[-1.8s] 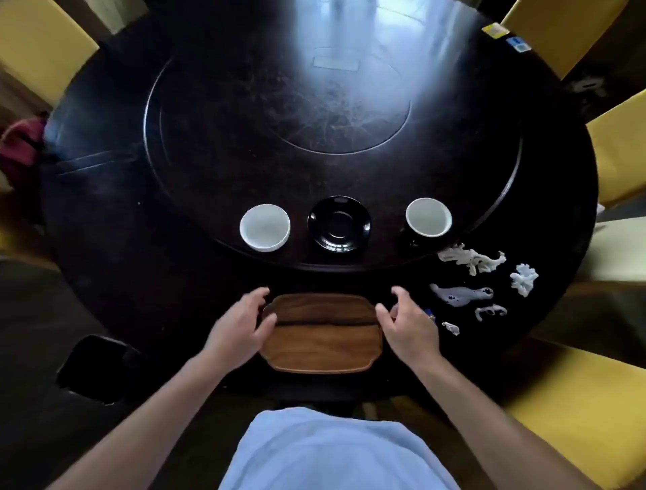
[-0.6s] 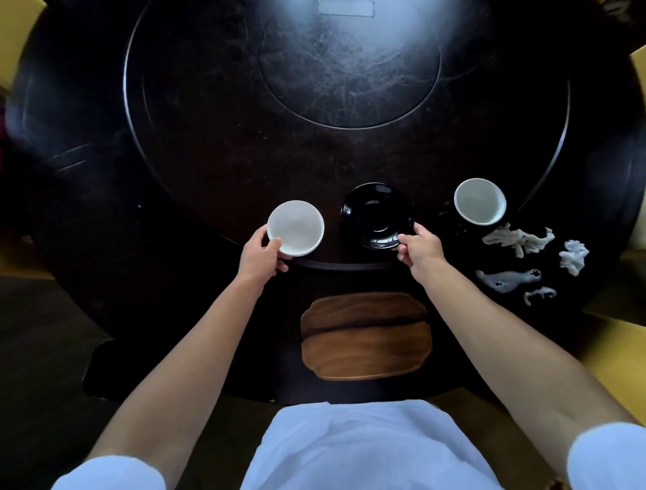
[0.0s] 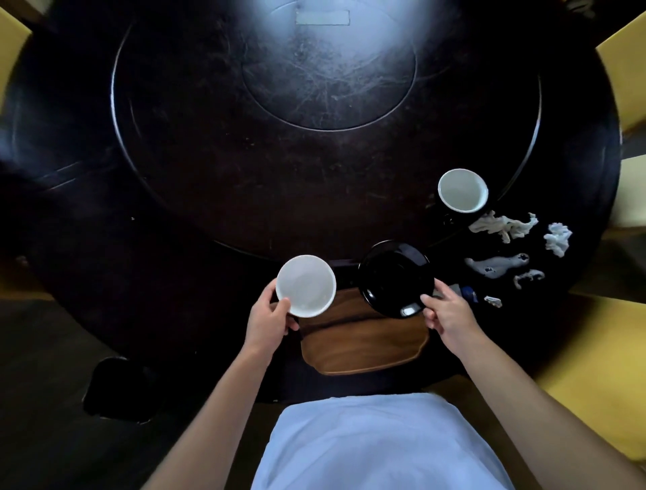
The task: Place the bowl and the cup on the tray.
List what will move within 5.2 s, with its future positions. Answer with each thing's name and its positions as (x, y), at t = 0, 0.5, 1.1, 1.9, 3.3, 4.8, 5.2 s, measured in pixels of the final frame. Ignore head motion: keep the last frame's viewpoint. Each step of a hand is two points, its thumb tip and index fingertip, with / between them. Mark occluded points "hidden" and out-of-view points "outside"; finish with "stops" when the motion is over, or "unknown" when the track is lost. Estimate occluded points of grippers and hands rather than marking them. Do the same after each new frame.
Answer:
white bowl: (306, 286) (320, 316) (325, 313) stops
black saucer: (396, 279) (396, 303) (396, 306) (395, 320) stops
black cup with white interior: (461, 193) (461, 193) (461, 193) (461, 193) (442, 224) (401, 307) (401, 308)
left hand: (285, 300)/(283, 280) (302, 327)/(296, 307) (305, 322)/(301, 305) (294, 300)/(288, 290) (337, 224)/(324, 201) stops
right hand: (421, 300)/(425, 277) (422, 325)/(429, 305) (425, 324)/(430, 309) (451, 284)/(450, 289) (452, 250)/(446, 261) (411, 336)/(410, 347) (410, 338)/(415, 351)

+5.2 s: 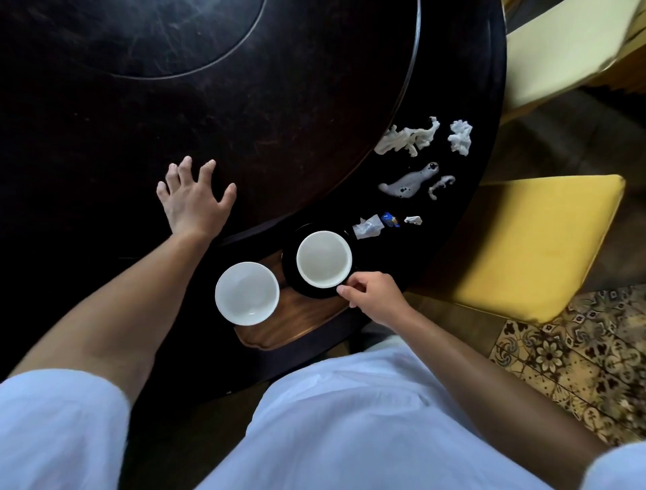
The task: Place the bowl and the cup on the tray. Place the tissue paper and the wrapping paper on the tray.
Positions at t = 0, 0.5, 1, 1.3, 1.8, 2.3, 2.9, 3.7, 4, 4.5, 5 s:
crumpled white tissue ball: (460, 136) (460, 136) (462, 133) (458, 138) (458, 145) (458, 149) (440, 148) (384, 160) (354, 173) (330, 193) (320, 206)
crumpled white tissue: (393, 140) (393, 140) (393, 140) (400, 142) (406, 139) (399, 124) (410, 137) (380, 178) (353, 191) (334, 211) (324, 224)
small white wrapper: (413, 220) (413, 220) (413, 220) (413, 220) (413, 220) (413, 220) (413, 220) (413, 220) (413, 220) (404, 211) (388, 227)
left hand: (231, 185)/(209, 164) (333, 145)/(328, 105) (405, 143)/(408, 111) (399, 145)/(397, 129) (407, 137)/(397, 140) (404, 124)/(397, 117) (420, 142)/(411, 113) (391, 161)/(381, 151) (364, 175)/(346, 165) (337, 196)/(329, 183) (326, 210)/(313, 196)
right hand: (339, 287)/(347, 297) (454, 179)/(460, 155) (465, 142)/(467, 115) (461, 146)/(459, 126) (465, 148)/(460, 139) (461, 149)/(462, 151) (446, 143)/(441, 144) (417, 173)/(410, 168) (417, 223)/(412, 207) (408, 213)/(410, 212) (396, 226)/(396, 221)

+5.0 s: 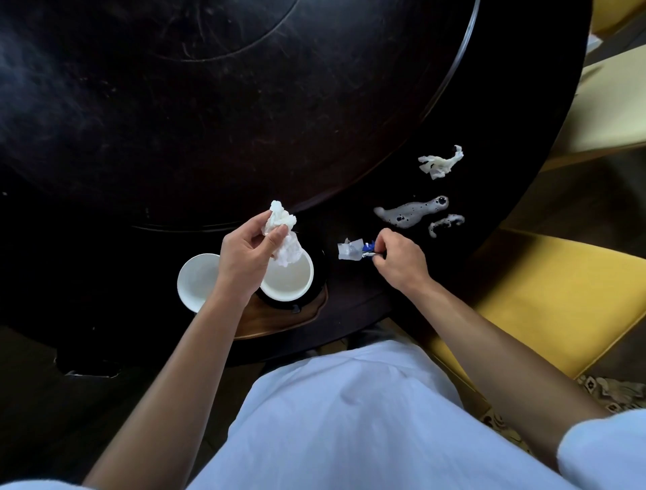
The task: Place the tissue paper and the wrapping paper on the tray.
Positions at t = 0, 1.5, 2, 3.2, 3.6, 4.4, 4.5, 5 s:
crumpled white tissue ball: (282, 221) (308, 215) (315, 204) (253, 231) (149, 297) (181, 367) (191, 371) (193, 362)
crumpled white tissue: (285, 239) (309, 233) (317, 225) (260, 254) (164, 315) (189, 377) (197, 381) (198, 373)
twisted white tissue: (440, 164) (440, 164) (432, 162) (427, 142) (337, 214) (301, 353) (302, 355) (269, 358)
small white wrapper: (369, 255) (413, 202) (435, 174) hidden hidden hidden hidden hidden
blue candy wrapper: (368, 248) (425, 204) (442, 167) (448, 153) (357, 235) (320, 364) (322, 364) (287, 363)
left hand: (283, 227)/(278, 209) (310, 220)/(303, 205) (320, 209)/(309, 196) (259, 238)/(249, 218) (154, 313)/(153, 273) (185, 376)/(176, 350) (191, 381)/(183, 355) (192, 370)/(189, 349)
right hand: (379, 256)/(379, 251) (424, 212)/(429, 208) (442, 173)/(446, 169) (431, 161)/(444, 151) (342, 235)/(357, 224) (315, 355)/(323, 346) (315, 356)/(324, 346) (283, 358)/(295, 342)

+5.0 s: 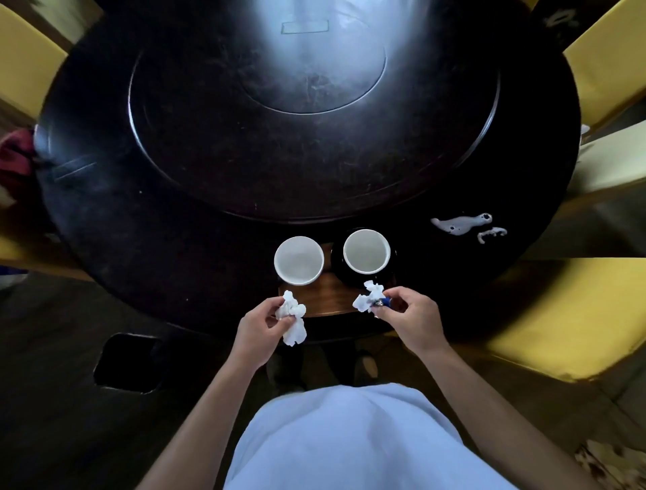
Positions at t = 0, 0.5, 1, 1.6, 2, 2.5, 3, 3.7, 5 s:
crumpled white tissue ball: (294, 309) (284, 305) (289, 301) (291, 301) (292, 299) (295, 297) (320, 294) (303, 300) (303, 300)
crumpled white tissue: (293, 323) (282, 316) (288, 311) (290, 311) (291, 309) (290, 307) (284, 305) (275, 296) (484, 237)
twisted white tissue: (368, 296) (332, 294) (326, 284) (327, 281) (327, 280) (333, 287) stops
blue candy wrapper: (383, 302) (344, 302) (330, 294) (320, 293) (318, 295) (317, 297) stops
left hand: (291, 317)/(287, 301) (281, 309)/(277, 296) (285, 304)/(280, 292) (288, 302)/(280, 293) (289, 299)/(281, 291) (293, 298)/(289, 288) (287, 297)/(283, 292) (274, 288)/(272, 281) (401, 183)/(394, 165)
right hand: (374, 307)/(382, 297) (336, 303)/(343, 297) (326, 297)/(334, 286) (320, 297)/(325, 292) (321, 301)/(325, 288) (292, 305)/(297, 288) (318, 294)/(324, 290) (315, 293)/(314, 282) (483, 242)/(485, 250)

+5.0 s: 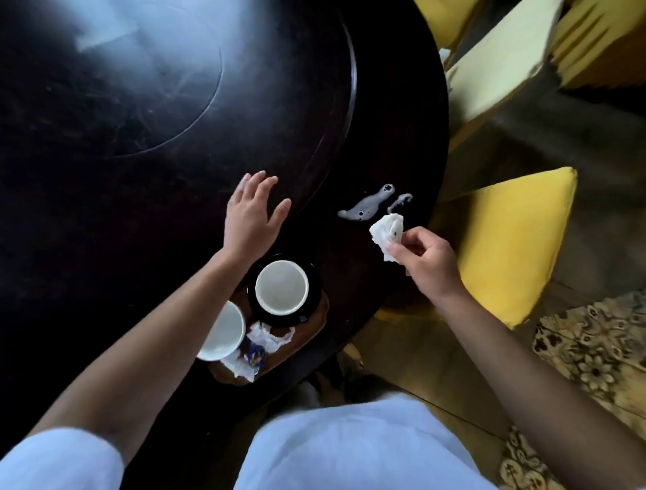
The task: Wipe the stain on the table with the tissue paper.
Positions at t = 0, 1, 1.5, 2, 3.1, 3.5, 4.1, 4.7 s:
crumpled white tissue: (387, 234) (415, 181) (400, 198) (403, 177) (384, 181) (379, 187) (398, 167) (341, 214)
left hand: (285, 202)/(271, 181) (291, 186)/(276, 165) (295, 179)/(281, 158) stops
right hand: (387, 242)/(393, 245) (417, 184)/(419, 175) (408, 208)/(405, 194) (409, 183)/(412, 171) (393, 182)/(389, 175) (389, 195)/(385, 185) (406, 172)/(402, 166) (351, 216)/(344, 209)

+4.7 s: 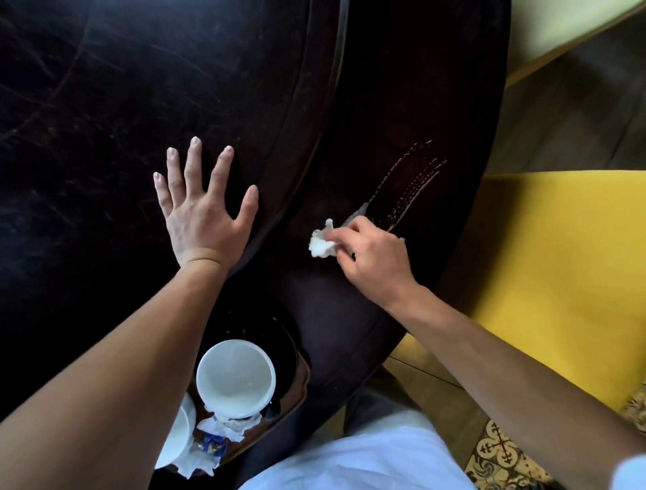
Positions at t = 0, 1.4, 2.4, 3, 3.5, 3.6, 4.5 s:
crumpled white tissue: (323, 241) (387, 188) (393, 202) (386, 206) (368, 220) (364, 234) (464, 133)
right hand: (339, 246)/(328, 234) (398, 200)/(392, 182) (400, 211)/(398, 196) (403, 214)/(394, 199) (386, 231)/(375, 214) (383, 240)/(371, 226) (482, 147)/(482, 139)

